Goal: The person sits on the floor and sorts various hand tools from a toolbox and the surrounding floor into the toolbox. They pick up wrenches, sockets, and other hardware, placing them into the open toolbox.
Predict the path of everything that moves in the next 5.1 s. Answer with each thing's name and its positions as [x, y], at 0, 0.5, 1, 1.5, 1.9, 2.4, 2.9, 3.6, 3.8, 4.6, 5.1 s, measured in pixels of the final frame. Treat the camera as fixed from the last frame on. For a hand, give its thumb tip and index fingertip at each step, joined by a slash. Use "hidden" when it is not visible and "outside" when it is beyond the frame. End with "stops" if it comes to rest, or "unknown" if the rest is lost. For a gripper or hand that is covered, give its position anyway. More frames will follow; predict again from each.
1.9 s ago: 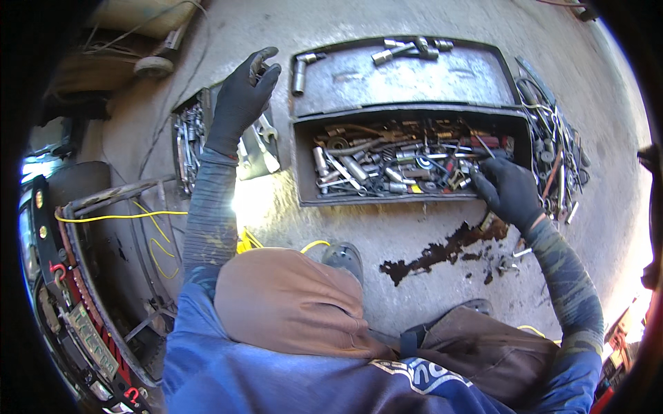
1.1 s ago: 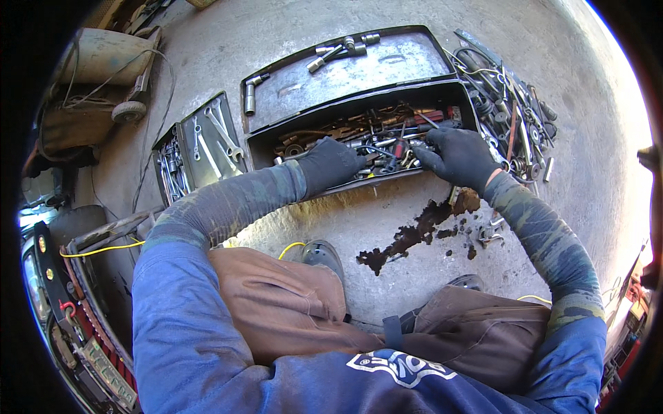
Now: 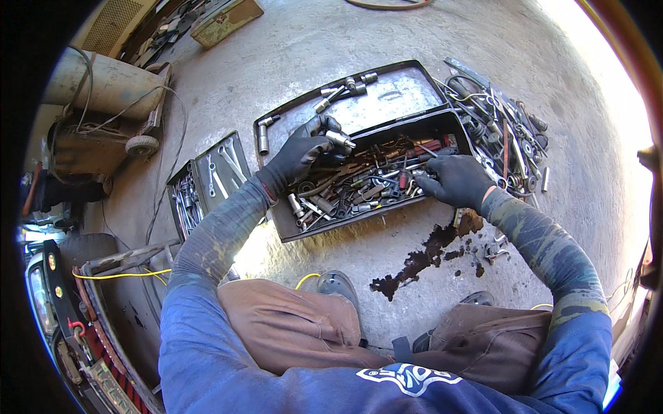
chrome bit socket: [340, 139] [346, 119] [344, 101] stops
short steel socket: [268, 121] [268, 121] [273, 119] [277, 118] [291, 110] [309, 102] stops
left hand: [332, 143]/[339, 132] [340, 125]/[340, 117] [283, 110]/[273, 107] [282, 124]/[265, 126] [295, 118]/[282, 113] [319, 139]/[320, 143] [345, 190]/[334, 183] [344, 181]/[335, 177] [353, 180]/[343, 181] [359, 203]/[365, 188] [345, 191]/[341, 174]
right hand: [416, 181]/[433, 175] [419, 180]/[434, 175] [419, 181]/[436, 176] [419, 181]/[435, 175] [419, 180]/[434, 173] [422, 180]/[436, 176] [419, 181]/[436, 174] [418, 181]/[436, 175] [419, 181]/[436, 176] [420, 185]/[434, 176] [427, 161]/[426, 140]

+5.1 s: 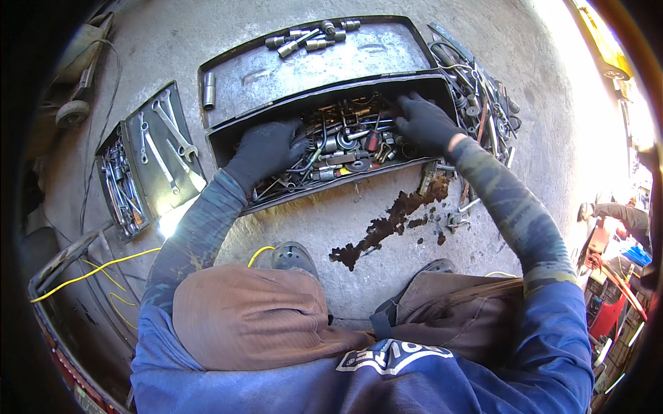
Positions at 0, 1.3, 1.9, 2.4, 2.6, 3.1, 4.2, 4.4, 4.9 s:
left hand: [304, 147]/[298, 126] [267, 129]/[272, 111] [411, 231]/[420, 193] [441, 260]/[449, 225] [448, 258]/[455, 221] [455, 246]/[464, 207] [446, 217]/[451, 171] [458, 221]/[463, 177] [384, 169]/[371, 86]
right hand: [399, 120]/[400, 98] [447, 21]/[449, 16] [481, 35]/[477, 29] [413, 363]/[394, 332] [403, 353]/[387, 326] [448, 296]/[436, 262] [515, 42]/[509, 35] [500, 52]/[498, 51] [456, 99]/[455, 88]

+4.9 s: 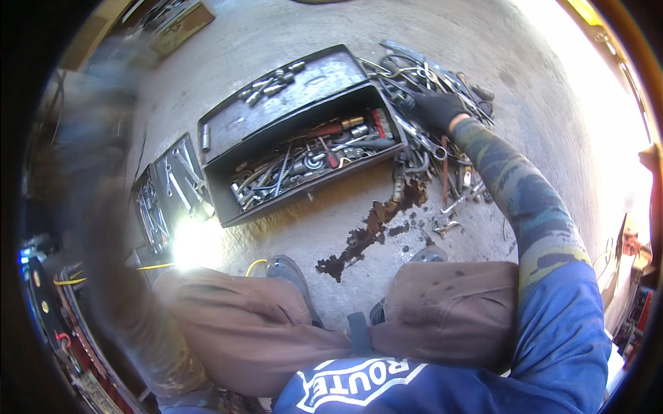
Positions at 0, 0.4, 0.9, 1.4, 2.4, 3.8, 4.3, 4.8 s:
dark curved-handle tool: [406, 98] [455, 75] [309, 136] hidden hidden hidden hidden hidden
left hand: [235, 195]/[225, 143] [367, 328]/[369, 296] [360, 317]/[360, 280] [364, 296]/[365, 256] [357, 302]/[364, 250] [274, 233]/[268, 187] [279, 246]/[271, 196] [287, 254]/[283, 196]
right hand: [422, 114]/[420, 102] [450, 51]/[456, 44] [335, 147]/[333, 130] [268, 182]/[267, 182] [404, 113]/[398, 99] [338, 122]/[348, 118] [339, 147]/[339, 142] [335, 139]/[333, 136]

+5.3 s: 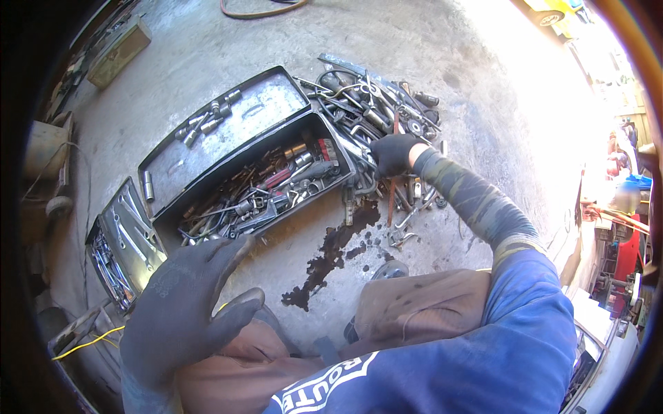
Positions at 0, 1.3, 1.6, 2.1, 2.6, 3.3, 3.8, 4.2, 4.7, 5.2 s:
large rusty combination wrench: [357, 151] [225, 192] [213, 205] [237, 190] stops
dark metal puller tool: hidden hidden hidden hidden hidden [352, 109] [344, 100] [276, 185] hidden hidden
left hand: [257, 301]/[239, 238] [317, 340]/[305, 292] [323, 335]/[310, 284] [309, 336]/[300, 281] [303, 336]/[291, 280] [305, 333]/[293, 279] [318, 340]/[309, 282] [316, 334]/[307, 278] [319, 334]/[309, 281] [302, 346]/[290, 288]
right hand: [381, 169]/[382, 157] [274, 175]/[267, 164] [256, 197]/[240, 187] [252, 188]/[252, 180] [363, 123]/[360, 116] [368, 129]/[362, 118] [356, 99]/[348, 91] [261, 169]/[262, 179] [246, 186]/[243, 182] [367, 124]/[366, 120]

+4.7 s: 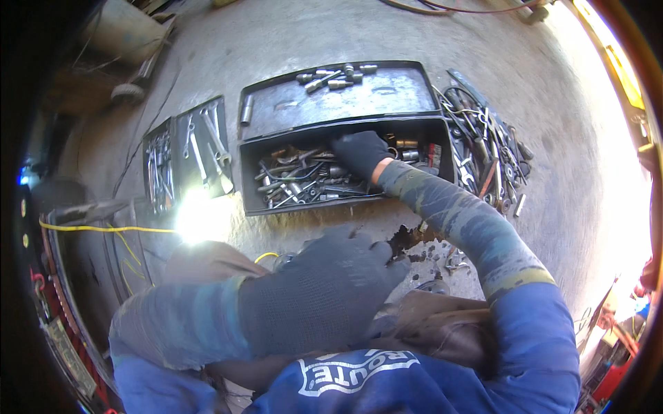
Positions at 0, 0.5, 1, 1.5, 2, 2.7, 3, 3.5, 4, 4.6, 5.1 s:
chrome socket extension: hidden [485, 130] [490, 119] [478, 104] [398, 154] hidden hidden hidden hidden hidden hidden
chrome open-end wrench: [464, 171] [464, 171] [464, 171] [464, 171] [464, 171] [464, 171] [464, 171] [464, 157] [455, 153] [487, 136] [327, 156]
long dark steel rod: hidden hidden hidden hidden hidden hidden hidden hidden hidden [470, 113] [353, 141]
left hand: [382, 317]/[392, 265] [374, 322]/[383, 264] [374, 307]/[383, 254] [372, 314]/[388, 262] [378, 321]/[396, 267] [381, 335]/[396, 277] [371, 322]/[388, 269] [370, 312]/[381, 256] [365, 315]/[375, 258] [377, 321]/[393, 267] [379, 314]/[397, 258]
right hand: [343, 154]/[340, 149] [473, 150]/[472, 146] [500, 117]/[493, 109] [475, 127]/[468, 109] [404, 161]/[396, 145] [475, 155]/[477, 147] [452, 172]/[463, 158] [463, 177]/[461, 163] [455, 184]/[459, 170] [503, 158]/[501, 163] [409, 152]/[411, 140]

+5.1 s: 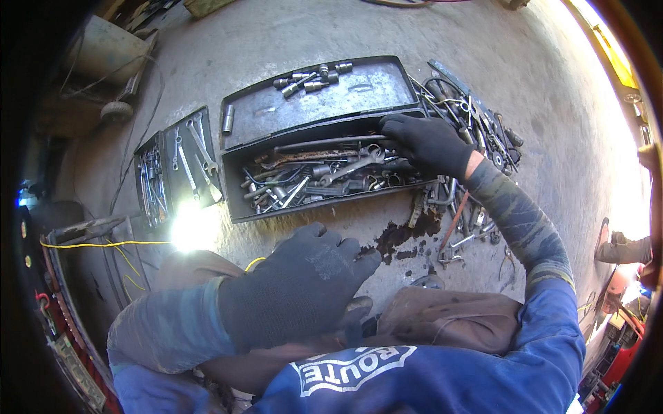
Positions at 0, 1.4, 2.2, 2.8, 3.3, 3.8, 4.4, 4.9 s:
long dark steel rod: [331, 142] [341, 164] [341, 164] [341, 164] [341, 164] [341, 164] hidden hidden
long black bent bar: hidden [439, 119] [433, 130] [463, 90] [450, 101] [331, 166] [295, 178] [295, 178]
left hand: [362, 314]/[377, 257] [356, 326]/[359, 265] [346, 303]/[357, 248] [358, 318]/[367, 260] [365, 313]/[373, 259] [362, 314]/[374, 257] [361, 314]/[375, 263] [344, 308]/[362, 255]
right hand: [388, 148]/[391, 135] [447, 112]/[449, 108] [443, 178]/[433, 168] [494, 111]/[488, 108] [545, 86]/[539, 74] [399, 158]/[396, 139] [335, 162]/[334, 159] [479, 141]/[480, 134]

